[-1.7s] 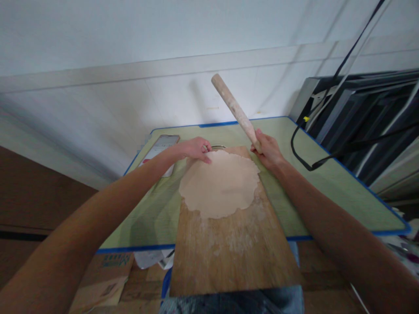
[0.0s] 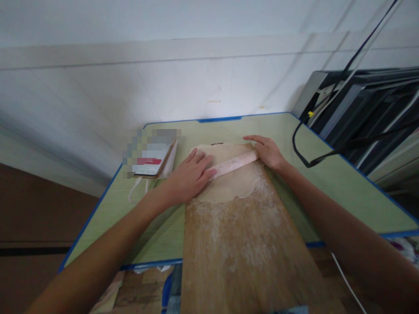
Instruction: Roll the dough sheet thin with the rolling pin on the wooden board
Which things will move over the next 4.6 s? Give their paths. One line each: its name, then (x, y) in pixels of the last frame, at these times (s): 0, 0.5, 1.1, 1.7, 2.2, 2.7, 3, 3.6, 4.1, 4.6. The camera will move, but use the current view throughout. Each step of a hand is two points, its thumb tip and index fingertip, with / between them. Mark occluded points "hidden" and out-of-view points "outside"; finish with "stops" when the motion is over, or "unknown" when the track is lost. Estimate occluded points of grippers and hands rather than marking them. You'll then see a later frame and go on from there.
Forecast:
wooden rolling pin: (226, 167) (228, 171) (229, 177) (228, 173) (228, 174) (228, 172) (231, 178) (229, 177) (229, 175) (229, 171)
left hand: (215, 169)/(216, 162) (224, 192)/(222, 162) (232, 201)/(229, 168) (227, 187)/(221, 159) (228, 182)/(218, 157) (222, 174)/(215, 158) (232, 193)/(226, 165) (229, 183)/(223, 161) (228, 181)/(221, 161) (223, 174)/(218, 161)
right hand: (253, 145)/(241, 141) (255, 149)/(244, 142) (255, 146)/(246, 137) (251, 145)/(243, 138) (250, 149)/(241, 138) (247, 148)/(239, 137) (249, 156)/(240, 146) (247, 155)/(239, 143) (246, 154)/(238, 142) (246, 151)/(239, 143)

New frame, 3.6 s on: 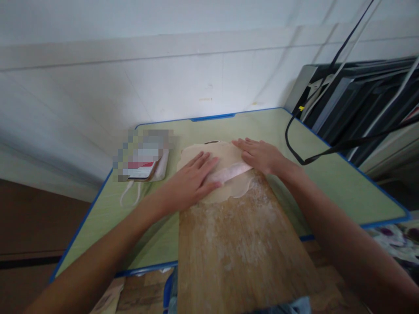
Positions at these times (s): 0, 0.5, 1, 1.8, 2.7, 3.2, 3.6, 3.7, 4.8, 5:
left hand: (223, 182)/(218, 160) (222, 180)/(215, 160) (217, 173)/(213, 160) (221, 191)/(219, 168) (221, 187)/(216, 170) (223, 185)/(216, 169) (225, 185)/(219, 163) (223, 182)/(218, 162) (227, 197)/(226, 169) (225, 191)/(223, 167)
right hand: (241, 152)/(233, 141) (240, 152)/(232, 140) (240, 148)/(233, 141) (240, 152)/(233, 146) (240, 152)/(233, 151) (242, 154)/(232, 148) (242, 155)/(230, 148) (241, 154)/(230, 146) (249, 163)/(239, 153) (247, 161)/(238, 152)

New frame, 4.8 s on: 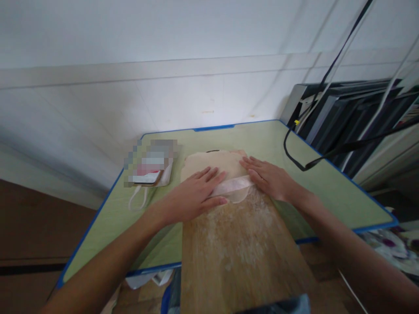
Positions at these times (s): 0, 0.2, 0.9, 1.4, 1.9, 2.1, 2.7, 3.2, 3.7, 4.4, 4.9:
wooden rolling pin: (228, 186) (228, 183) (231, 188) (231, 187) (231, 189) (229, 181) (224, 178) (231, 179) (242, 183) (248, 190) (243, 188)
left hand: (227, 201)/(226, 176) (225, 195)/(223, 174) (228, 197)/(226, 177) (229, 196)/(226, 178) (227, 194)/(225, 177) (221, 182)/(219, 171) (225, 180)/(224, 177) (238, 191)/(228, 176) (270, 219)/(247, 183) (279, 231)/(258, 187) (262, 209)/(241, 177)
right hand: (247, 170)/(238, 161) (245, 168)/(237, 160) (251, 177)/(243, 166) (250, 176)/(242, 166) (251, 181)/(243, 170) (237, 160)/(232, 152) (224, 150)/(223, 143) (226, 150)/(222, 147) (241, 156)/(232, 153) (251, 163)/(241, 157) (244, 162)/(235, 157)

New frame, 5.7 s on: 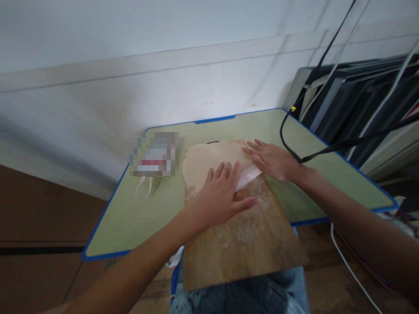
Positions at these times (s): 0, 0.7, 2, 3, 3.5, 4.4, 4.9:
wooden rolling pin: (241, 181) (234, 175) (219, 163) stops
left hand: (260, 201)/(238, 163) (234, 189)/(229, 163) (204, 169)/(193, 168) (208, 168)/(192, 170) (205, 169)/(192, 172) (205, 169)/(193, 172) (203, 171)/(192, 171)
right hand: (250, 156)/(242, 149) (252, 155)/(245, 147) (242, 148)/(247, 160) (242, 149)/(248, 160) (241, 150)/(248, 162) (241, 149)/(246, 161) (237, 152)/(234, 154)

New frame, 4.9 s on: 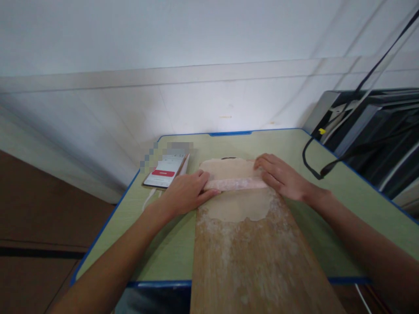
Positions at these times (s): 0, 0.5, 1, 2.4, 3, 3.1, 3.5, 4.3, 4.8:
wooden rolling pin: (236, 184) (234, 188) (235, 197) (239, 231) (231, 194) (229, 194) (233, 188) (238, 188) (238, 192)
left hand: (218, 190)/(205, 187) (220, 197)/(216, 174) (217, 233)/(222, 185) (210, 255)/(244, 243) (212, 210)/(207, 200) (208, 213)/(202, 206) (210, 185)/(200, 191) (211, 182)/(209, 181) (221, 208)/(221, 178)
right hand: (259, 173)/(253, 174) (256, 191)/(241, 175) (263, 220)/(242, 184) (268, 254)/(234, 200) (257, 190)/(250, 181) (256, 191)/(251, 183) (261, 188)/(253, 177) (263, 177)/(250, 165) (262, 197)/(248, 170)

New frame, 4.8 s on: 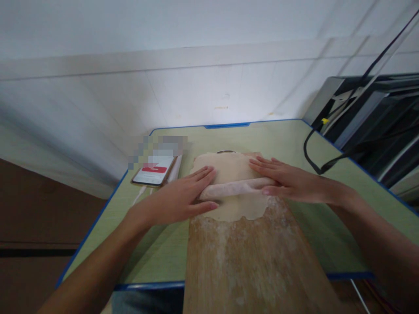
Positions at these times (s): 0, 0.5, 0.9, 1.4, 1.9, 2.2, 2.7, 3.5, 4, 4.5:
wooden rolling pin: (234, 188) (234, 190) (236, 193) (238, 201) (236, 209) (238, 215) (238, 192) (238, 214) (238, 215) (238, 191)
left hand: (216, 206)/(216, 173) (214, 213)/(217, 175) (213, 225)/(222, 180) (213, 239)/(231, 189) (215, 256)/(237, 198) (219, 263)/(239, 204) (217, 197)/(221, 178) (216, 255)/(237, 201) (220, 245)/(238, 200) (214, 184)/(216, 169)
right hand: (259, 193)/(246, 165) (260, 203)/(246, 166) (265, 211)/(245, 172) (269, 222)/(245, 179) (275, 238)/(241, 184) (275, 247)/(239, 188) (258, 182)/(245, 160) (274, 241)/(239, 190) (269, 237)/(237, 191) (260, 176)/(250, 157)

